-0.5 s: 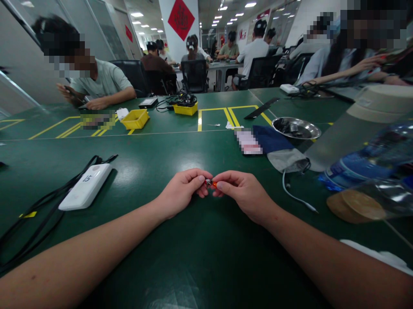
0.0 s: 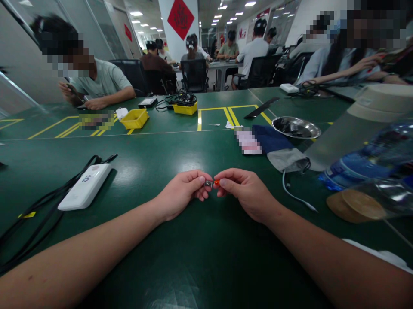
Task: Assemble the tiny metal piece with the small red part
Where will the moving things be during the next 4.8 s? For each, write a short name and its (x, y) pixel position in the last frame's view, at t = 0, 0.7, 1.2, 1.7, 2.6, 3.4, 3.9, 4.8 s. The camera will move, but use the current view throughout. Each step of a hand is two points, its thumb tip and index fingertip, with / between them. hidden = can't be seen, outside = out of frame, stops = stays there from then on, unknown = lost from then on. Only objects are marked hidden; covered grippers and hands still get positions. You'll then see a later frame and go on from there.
small red part: (217, 183) (218, 180) (216, 182) (215, 183) (212, 193) (215, 189) (215, 188) hidden
right hand: (219, 183)/(215, 180) (220, 180)/(218, 177) (218, 185)/(216, 180) (216, 189)/(216, 183) (214, 197)/(206, 183) (216, 194)/(209, 178) stops

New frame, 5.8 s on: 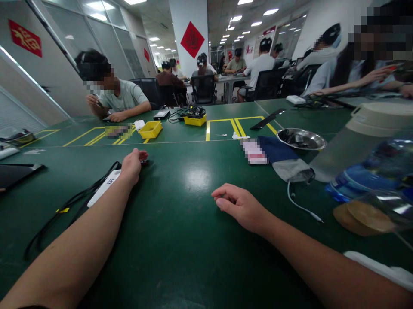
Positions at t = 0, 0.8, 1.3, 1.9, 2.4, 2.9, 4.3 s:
tiny metal piece: (145, 161) (213, 188) (209, 187) (214, 192) stops
small red part: hidden (222, 211) hidden hidden (222, 188) stops
left hand: (137, 149)/(148, 154) (210, 196)/(225, 180) (204, 191)/(217, 185) (217, 197)/(219, 189) (213, 184)/(218, 185) (216, 190)/(220, 185) (217, 189)/(219, 186)
right hand: (218, 202)/(212, 199) (227, 197)/(220, 197) (222, 207)/(222, 209) (221, 192)/(220, 192) (226, 182)/(223, 188) (222, 189)/(221, 188) (222, 189)/(221, 188)

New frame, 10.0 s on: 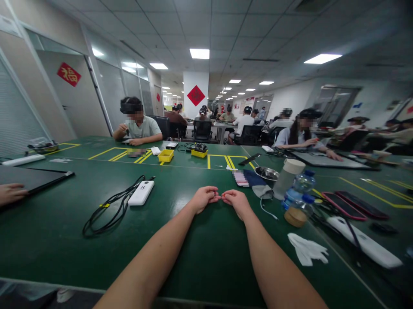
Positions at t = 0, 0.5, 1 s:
right hand: (223, 194)/(223, 193) (222, 192)/(221, 192) (219, 201)/(219, 198)

